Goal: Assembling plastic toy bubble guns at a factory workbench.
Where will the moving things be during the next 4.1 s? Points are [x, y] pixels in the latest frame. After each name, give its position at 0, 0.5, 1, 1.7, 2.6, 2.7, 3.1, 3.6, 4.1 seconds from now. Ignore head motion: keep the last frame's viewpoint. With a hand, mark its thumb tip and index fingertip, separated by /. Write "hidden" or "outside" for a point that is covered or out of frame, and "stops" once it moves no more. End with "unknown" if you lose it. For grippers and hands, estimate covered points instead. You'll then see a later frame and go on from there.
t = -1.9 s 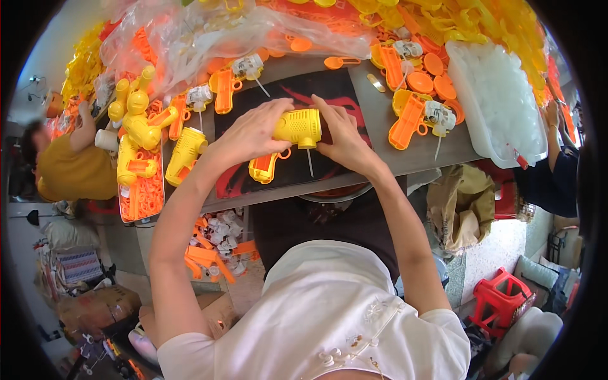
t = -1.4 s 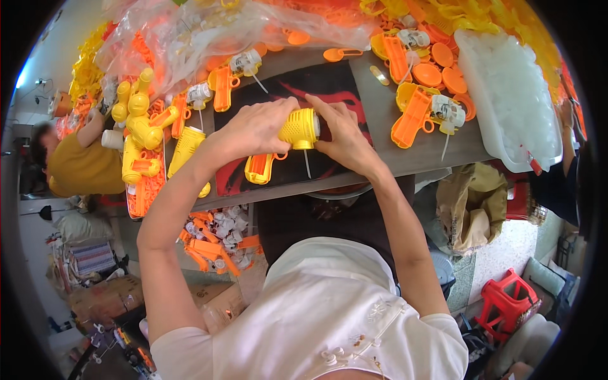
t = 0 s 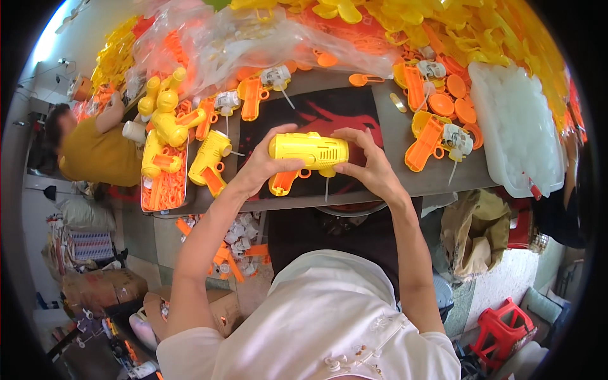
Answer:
yellow and orange toy bubble gun: [306, 155] [318, 171] [305, 170] [284, 151] [299, 168] [303, 168] [302, 156] [284, 141] [247, 107]
bubble gun body with orange grip and white motor: [260, 88] [260, 88] [260, 88] [260, 88] [260, 88] [260, 88] [260, 88] [263, 88] [265, 123]
left hand: [303, 165]/[296, 126] [325, 186]/[318, 148] [305, 188]/[295, 144] [297, 164]/[288, 117] [321, 185]/[315, 138] [319, 180]/[318, 137] [268, 100]/[256, 71] [267, 106]/[259, 70] [270, 158]/[261, 104]
right hand: [336, 168]/[338, 134] [328, 176]/[330, 143] [336, 180]/[341, 130] [339, 177]/[337, 145] [327, 170]/[332, 127] [329, 166]/[327, 119] [337, 167]/[339, 133] [305, 156]/[310, 126] [326, 149]/[327, 136]

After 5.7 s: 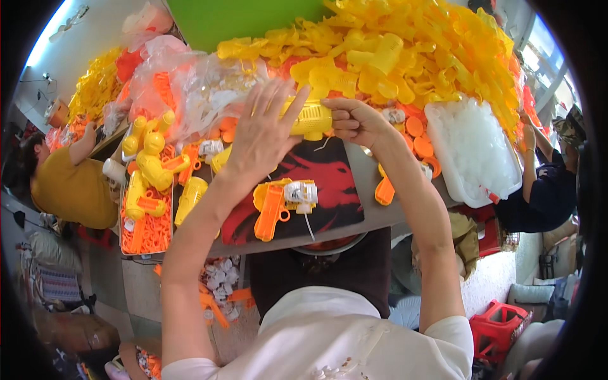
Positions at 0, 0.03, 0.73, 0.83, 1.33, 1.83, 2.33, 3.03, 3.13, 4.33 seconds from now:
bubble gun body with orange grip and white motor: [282, 199] [282, 199] [282, 199] [282, 199] [282, 199] [284, 194] [281, 206] [291, 202] [292, 201] [312, 209]
yellow vented gun shell half: [308, 120] [310, 123] [271, 187] [261, 193] [286, 236] [286, 235] [294, 188] [330, 179] [332, 175] [316, 213]
left hand: [291, 145]/[299, 99] [294, 146]/[304, 102] [268, 197]/[272, 154] [265, 201]/[269, 160] [268, 247]/[285, 219] [271, 247]/[288, 220] [280, 206]/[289, 171] [282, 213]/[292, 184] [280, 213]/[289, 184] [309, 223]/[305, 187]
right hand: [328, 95]/[334, 100] [327, 102]/[333, 107] [334, 192]/[338, 188] [356, 223]/[359, 222] [390, 304]/[394, 302] [319, 210]/[311, 176] [315, 210]/[314, 168] [310, 212]/[310, 171] [310, 213]/[310, 172] [299, 220]/[303, 184]

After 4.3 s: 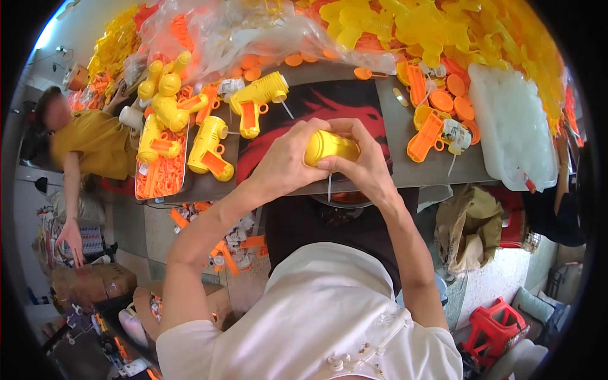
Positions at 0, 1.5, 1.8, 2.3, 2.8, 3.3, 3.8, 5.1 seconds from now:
bubble gun body with orange grip and white motor: [332, 150] [334, 123] [326, 117] [321, 121] [274, 110] [254, 85] stops
bubble gun body with orange grip and white motor: [219, 94] [219, 94] [226, 90] [229, 81] [214, 76] [249, 87] [325, 138] [322, 147]
yellow vented gun shell half: [330, 149] [331, 116] [324, 111] [321, 115] [275, 104] [254, 81] stops
left hand: [330, 169]/[329, 129] [252, 99]/[256, 82] [222, 99]/[227, 75] [233, 92]/[232, 71] [225, 82]/[226, 55] [241, 107]/[249, 75] [317, 154]/[332, 122] [320, 166]/[326, 122]
right hand: [318, 164]/[328, 125] [352, 160]/[356, 136] [341, 161]/[352, 136] [338, 170]/[348, 141] [279, 157]/[287, 130] [282, 154]/[292, 130] [446, 48]/[456, 40] [484, 13]/[487, 5]

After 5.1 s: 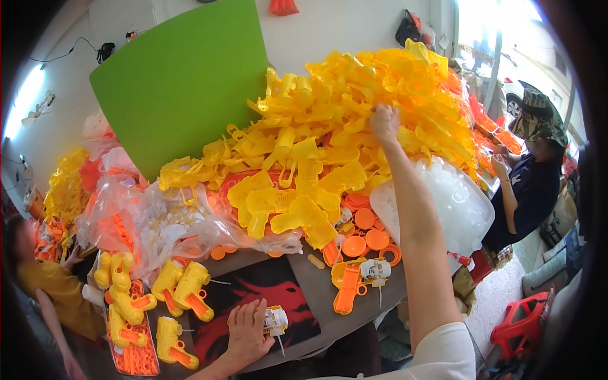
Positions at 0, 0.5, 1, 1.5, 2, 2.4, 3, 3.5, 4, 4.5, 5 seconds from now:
bubble gun body with orange grip and white motor: [266, 321] [266, 318] [266, 318] [261, 312] [262, 314] [263, 322] [259, 325] [262, 327] [259, 323] [274, 332] [263, 338]
yellow vented gun shell half: hidden [314, 132] [242, 313] [267, 362] [269, 354] [246, 318] [265, 318] [270, 321] [263, 321] [271, 336] [262, 345]
left hand: [269, 337]/[262, 304] [273, 337]/[265, 295] [236, 327]/[232, 294] [259, 373]/[259, 352] [260, 365]/[260, 342] [242, 336]/[240, 309] [259, 332]/[265, 304] [258, 335]/[267, 303] [253, 332]/[248, 292] [275, 348]/[266, 321] [260, 360]/[248, 328]
right hand: [376, 119]/[378, 108] [336, 143]/[336, 131] [265, 287]/[254, 279] [296, 323]/[277, 295] [292, 325]/[277, 298] [293, 325]/[281, 293] [289, 328]/[280, 293] [288, 330]/[279, 296] [282, 330]/[282, 301] [271, 338]/[270, 316] [280, 353]/[276, 318]

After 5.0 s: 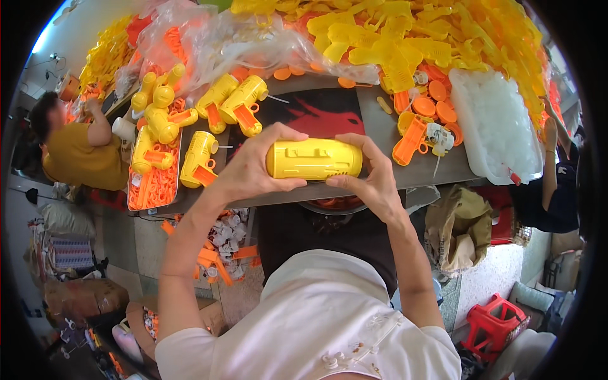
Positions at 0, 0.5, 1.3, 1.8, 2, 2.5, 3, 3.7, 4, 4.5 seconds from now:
bubble gun body with orange grip and white motor: [313, 160] [275, 128] [203, 98] [210, 115] stops
bubble gun body with orange grip and white motor: [420, 136] [420, 136] [420, 136] [420, 136] [420, 136] [415, 156] [324, 148] [335, 152] [317, 146] [317, 146]
yellow vented gun shell half: [313, 163] [269, 131] [200, 91] [208, 110] stops
yellow vented gun shell half: hidden hidden [258, 4] [258, 4] [258, 4] [258, 4] [258, 4] [257, 14] [258, 37] [299, 119]
left hand: [305, 183]/[306, 137] [286, 157]/[283, 119] [206, 97]/[184, 87] [268, 95]/[266, 80] [386, 142]/[395, 108] [404, 176]/[433, 138] [324, 179]/[337, 128] [342, 186]/[345, 129] [263, 83]/[235, 67] [297, 135]/[302, 97]
right hand: [328, 183]/[337, 138] [326, 169]/[325, 133] [352, 151]/[349, 144] [339, 156]/[339, 148] [364, 174]/[365, 169] [444, 173]/[438, 171] [349, 70]/[348, 67] [272, 20]/[277, 22] [314, 27]/[306, 33] [362, 150]/[360, 120]

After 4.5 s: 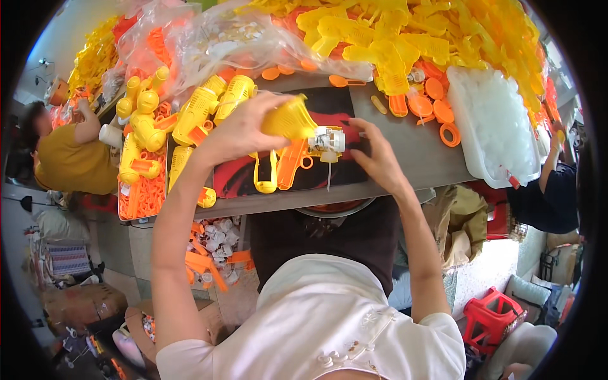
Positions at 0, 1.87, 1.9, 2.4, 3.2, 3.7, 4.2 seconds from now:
bubble gun body with orange grip and white motor: [307, 147] [299, 153] [298, 153] [300, 156] [318, 156] [310, 154] [263, 132]
yellow vented gun shell half: [285, 122] [316, 141] [315, 143] [318, 146] [317, 155] [310, 158] [253, 132]
left hand: [283, 139]/[288, 97] [305, 160]/[320, 123] [304, 160]/[319, 124] [299, 167]/[316, 129] [316, 173]/[309, 136] [300, 179]/[288, 134] [271, 154]/[262, 116]
right hand: [353, 150]/[350, 119] [336, 160]/[332, 118] [335, 160]/[331, 119] [331, 160]/[331, 119] [322, 148]/[321, 136] [325, 177]/[334, 126] [309, 176]/[304, 141]

